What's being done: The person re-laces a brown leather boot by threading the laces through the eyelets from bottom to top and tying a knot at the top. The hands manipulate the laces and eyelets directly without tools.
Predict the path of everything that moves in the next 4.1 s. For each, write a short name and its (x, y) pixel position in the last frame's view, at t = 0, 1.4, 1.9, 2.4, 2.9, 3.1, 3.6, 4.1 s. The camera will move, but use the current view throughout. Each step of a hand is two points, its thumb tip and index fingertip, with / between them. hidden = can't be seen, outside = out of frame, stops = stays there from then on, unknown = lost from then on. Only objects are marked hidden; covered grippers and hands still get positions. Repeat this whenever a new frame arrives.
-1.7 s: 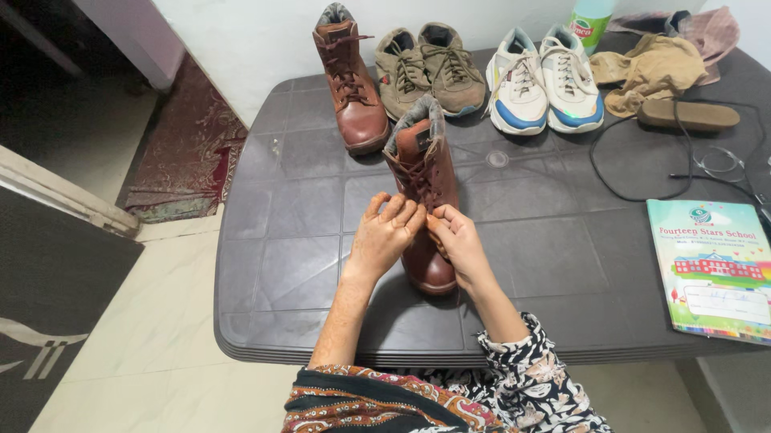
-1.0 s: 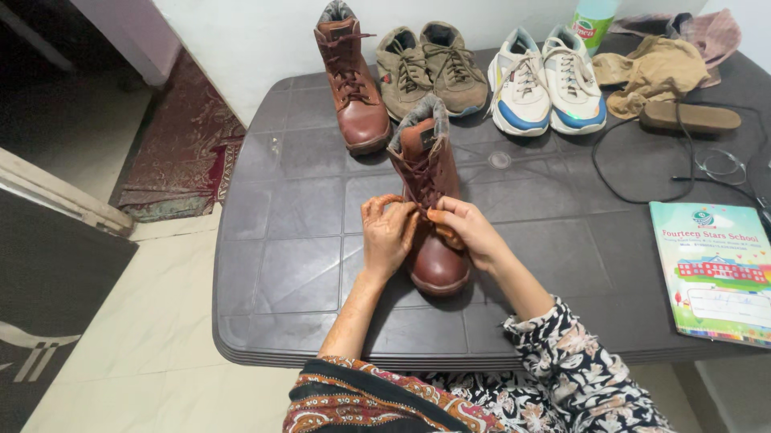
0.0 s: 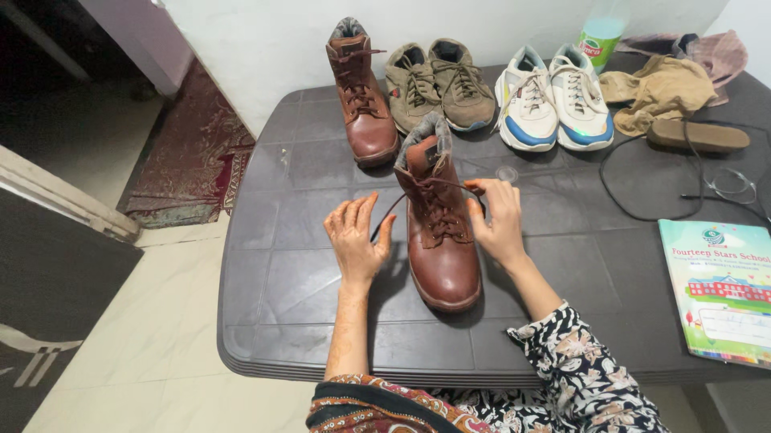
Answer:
left hand: (392, 218)/(375, 197) (419, 219)/(414, 210) (431, 217)/(435, 202) (422, 204)/(425, 190) (424, 206)/(428, 195) (428, 200)/(419, 197) (427, 201)/(428, 195) (422, 201)/(421, 192)
right hand: (471, 201)/(470, 187) (455, 197)/(461, 196) (456, 203)/(448, 201) (449, 201)/(441, 193) (446, 197)/(455, 184) (443, 195)/(442, 185) (442, 196)/(434, 184) (439, 193)/(433, 185)

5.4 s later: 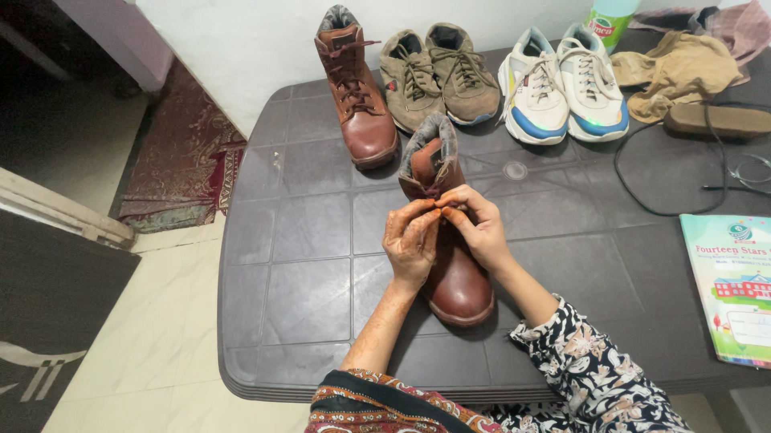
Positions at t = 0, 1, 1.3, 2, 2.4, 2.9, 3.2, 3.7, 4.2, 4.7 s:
left hand: (439, 217)/(437, 210) (436, 225)/(441, 217) (431, 224)/(432, 216) (432, 204)/(428, 195) (425, 199)/(429, 194) (428, 203)/(432, 196) (430, 203)/(428, 198) (411, 197)/(407, 195) (398, 195)/(396, 195) (424, 226)/(384, 212)
right hand: (448, 211)/(443, 206) (448, 215)/(446, 211) (447, 219)/(444, 214) (441, 210)/(446, 201) (437, 203)/(447, 198) (436, 209)/(441, 207) (443, 207)/(451, 202) (452, 204)/(461, 202) (472, 193)/(479, 192) (501, 175)/(500, 160)

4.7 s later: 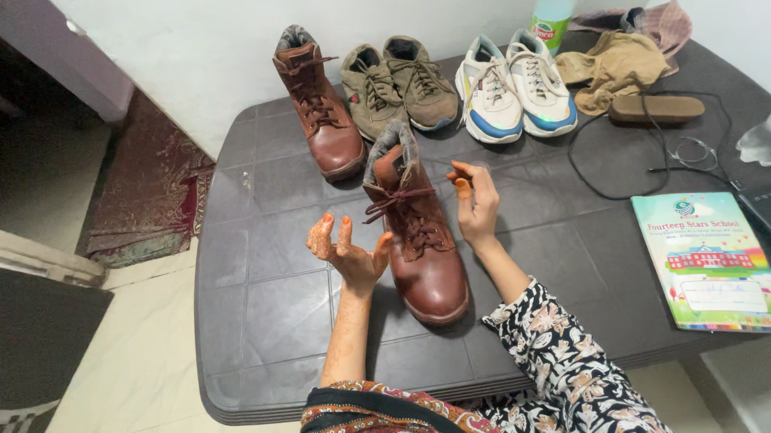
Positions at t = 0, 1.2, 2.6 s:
left hand: (390, 232)/(348, 222) (368, 214)/(354, 197) (389, 219)/(383, 229)
right hand: (459, 177)/(457, 162) (447, 186)/(449, 171) (442, 186)/(450, 202)

